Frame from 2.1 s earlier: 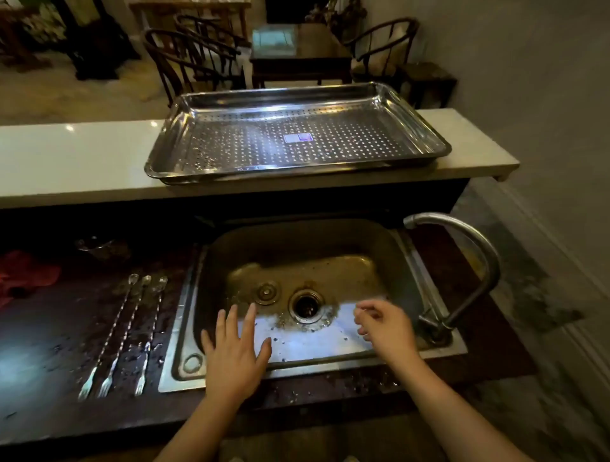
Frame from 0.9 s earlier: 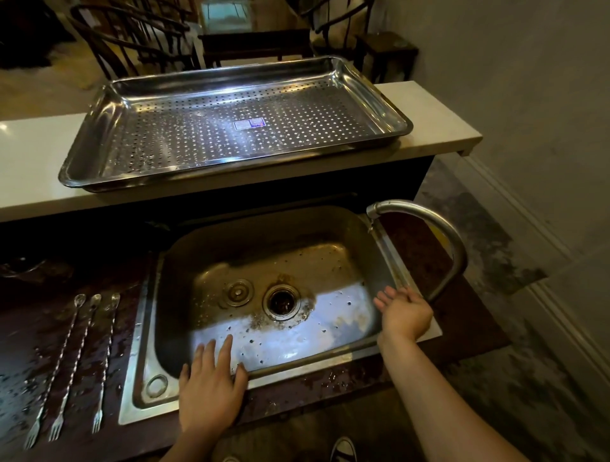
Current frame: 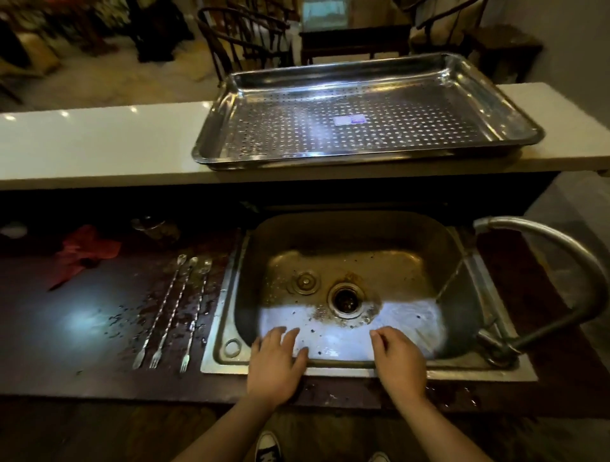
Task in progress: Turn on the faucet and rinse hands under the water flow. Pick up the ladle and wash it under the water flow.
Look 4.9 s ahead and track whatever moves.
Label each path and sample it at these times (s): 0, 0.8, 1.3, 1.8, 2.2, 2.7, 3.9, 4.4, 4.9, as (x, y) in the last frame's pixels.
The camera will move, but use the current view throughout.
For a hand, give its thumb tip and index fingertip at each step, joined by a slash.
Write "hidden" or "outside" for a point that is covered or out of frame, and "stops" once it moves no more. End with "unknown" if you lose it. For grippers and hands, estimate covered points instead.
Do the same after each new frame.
twisted steel bar spoon with fork end: (196, 315) (198, 311) (197, 312) (263, 309) (339, 344) (342, 346) (360, 327) (382, 313) (392, 307)
left hand: (304, 344)/(297, 326) (194, 322)/(196, 325) (200, 315)/(197, 323) (265, 322)/(266, 313) (333, 350)/(339, 342) (335, 352)/(340, 346) (351, 333)/(358, 330) (376, 315)/(382, 312) (386, 308)/(391, 307)
right hand: (376, 332)/(375, 342) (375, 332)/(375, 346) (375, 333)/(375, 347) (376, 334)/(378, 350) (394, 300)/(383, 301) (390, 302)/(382, 302) (405, 302)/(404, 295) (439, 286)/(437, 280) (431, 280)/(436, 275)

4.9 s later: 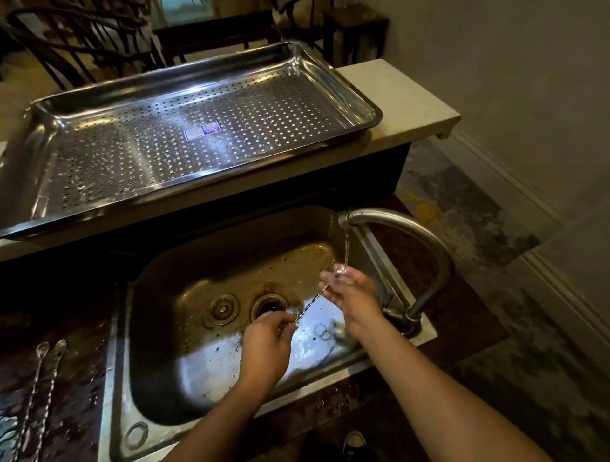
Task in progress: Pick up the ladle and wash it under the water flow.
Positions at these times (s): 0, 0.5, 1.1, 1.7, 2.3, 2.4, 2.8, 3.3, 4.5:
twisted steel bar spoon with fork end: (298, 318) (298, 317) (311, 304) (320, 296) (325, 286) (326, 285) (330, 280) (343, 276) (295, 264)
left hand: (292, 323)/(297, 320) (291, 322)/(299, 318) (302, 317)/(311, 312) (308, 308)/(322, 307) (316, 297)/(328, 298) (317, 297)/(331, 293) (322, 280)/(331, 293) (335, 261)/(337, 240) (242, 247)/(252, 249)
right hand: (328, 277)/(332, 269) (335, 264)/(330, 269) (343, 251)/(332, 253) (329, 261)/(319, 266) (345, 237)/(328, 241) (334, 251)/(320, 255) (333, 257)/(326, 252) (336, 257)/(324, 259) (300, 266)/(305, 271)

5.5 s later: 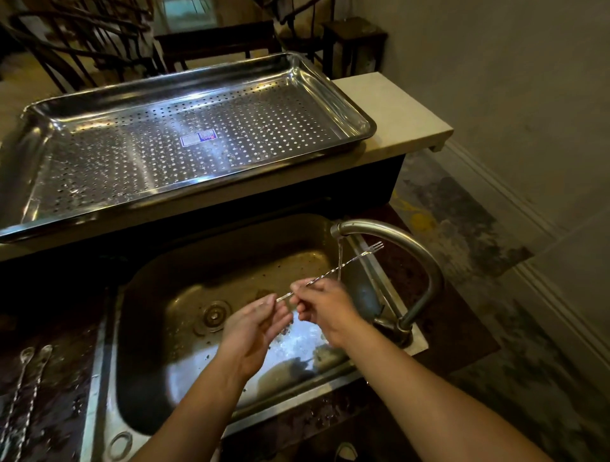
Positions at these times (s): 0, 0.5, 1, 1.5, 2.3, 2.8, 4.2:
twisted steel bar spoon with fork end: (321, 277) (312, 286) (304, 291) (306, 292) (326, 289) (313, 298) (280, 322)
left hand: (275, 305)/(279, 301) (274, 313)/(281, 316) (257, 320)/(264, 324) (271, 320)/(273, 333) (330, 270)/(343, 270) (321, 289)/(328, 288) (270, 329)/(278, 337)
right hand: (293, 286)/(294, 287) (312, 275)/(308, 282) (332, 258)/(325, 267) (340, 250)/(331, 257) (338, 292)/(333, 293) (329, 302)/(330, 294) (319, 268)/(317, 266)

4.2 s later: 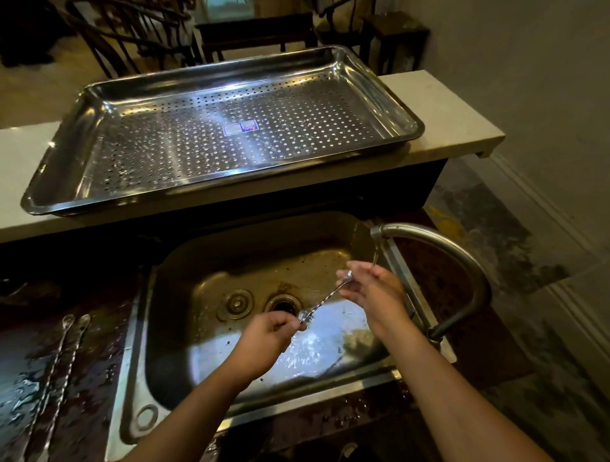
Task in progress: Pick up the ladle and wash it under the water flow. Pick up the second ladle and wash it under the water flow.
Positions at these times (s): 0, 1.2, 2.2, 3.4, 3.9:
twisted steel bar spoon with fork end: (307, 317) (203, 349) (218, 338) stops
twisted steel bar spoon with fork end: (65, 388) (65, 388) (42, 397) (87, 387) (225, 397)
left hand: (297, 323)/(304, 332) (189, 349)/(193, 345) (67, 400)/(65, 389) (104, 388)/(102, 389) (230, 403)/(231, 398)
right hand: (351, 267)/(349, 266) (294, 360)/(307, 368) (299, 353)/(311, 365) (306, 358)/(315, 369) (302, 323)/(292, 334)

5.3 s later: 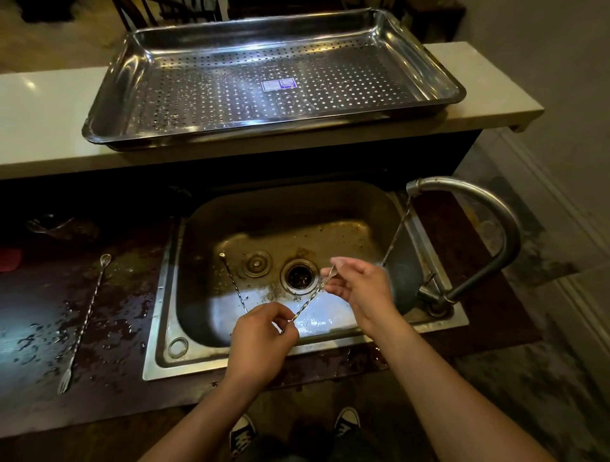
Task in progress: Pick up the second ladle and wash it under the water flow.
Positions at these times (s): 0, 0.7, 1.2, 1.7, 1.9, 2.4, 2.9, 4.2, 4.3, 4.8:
twisted steel bar spoon with fork end: (292, 320) (314, 303) (337, 281) (340, 277) (340, 275) (344, 278) (349, 273) (358, 267) (359, 265) (371, 260)
left hand: (290, 324)/(296, 320) (314, 309)/(320, 305) (329, 282)/(337, 279) (335, 278)/(344, 275) (334, 276)/(343, 274) (337, 278)/(348, 282) (347, 276)/(351, 280) (355, 269)/(364, 277) (355, 267)/(364, 273) (363, 264)/(374, 271)
right hand: (336, 263)/(330, 263) (357, 257)/(355, 253) (383, 241)/(380, 238) (378, 243)/(381, 238) (381, 235)/(380, 234) (385, 234)/(380, 236) (390, 228)/(380, 224) (373, 237)/(366, 241) (388, 226)/(380, 227) (394, 218)/(386, 220)

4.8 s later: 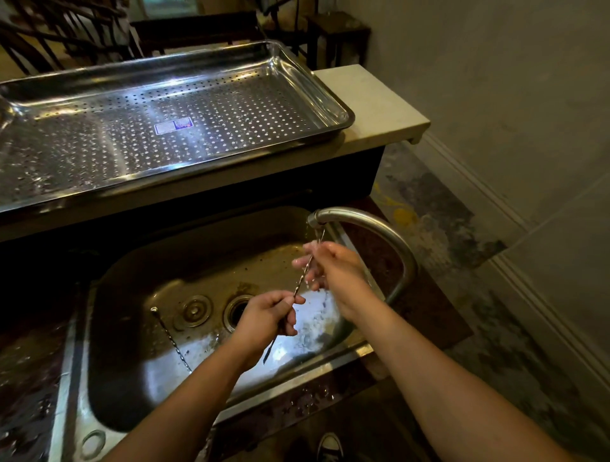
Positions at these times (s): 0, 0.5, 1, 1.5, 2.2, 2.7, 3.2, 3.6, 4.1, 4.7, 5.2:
twisted steel bar spoon with fork end: (295, 294) (302, 284) (313, 282) (316, 252) (301, 251) (279, 251) (265, 253) (258, 253) (261, 247) (290, 261) (305, 278)
left hand: (290, 299)/(302, 305) (297, 297)/(300, 288) (318, 237)/(325, 236) (307, 230)/(313, 229) (265, 217)/(272, 219) (244, 220)/(253, 229) (237, 246)/(245, 238) (240, 247)/(246, 242) (294, 254)/(297, 254) (283, 238)/(295, 238) (308, 251)/(317, 257)
right hand: (310, 248)/(303, 251) (312, 242)/(305, 243) (313, 251)/(311, 241) (306, 246)/(296, 239) (309, 256)/(309, 259) (297, 253)/(304, 269) (310, 253)/(309, 257) (303, 257)/(300, 271) (320, 259)/(317, 274) (321, 296)/(316, 293) (311, 308)/(306, 310)

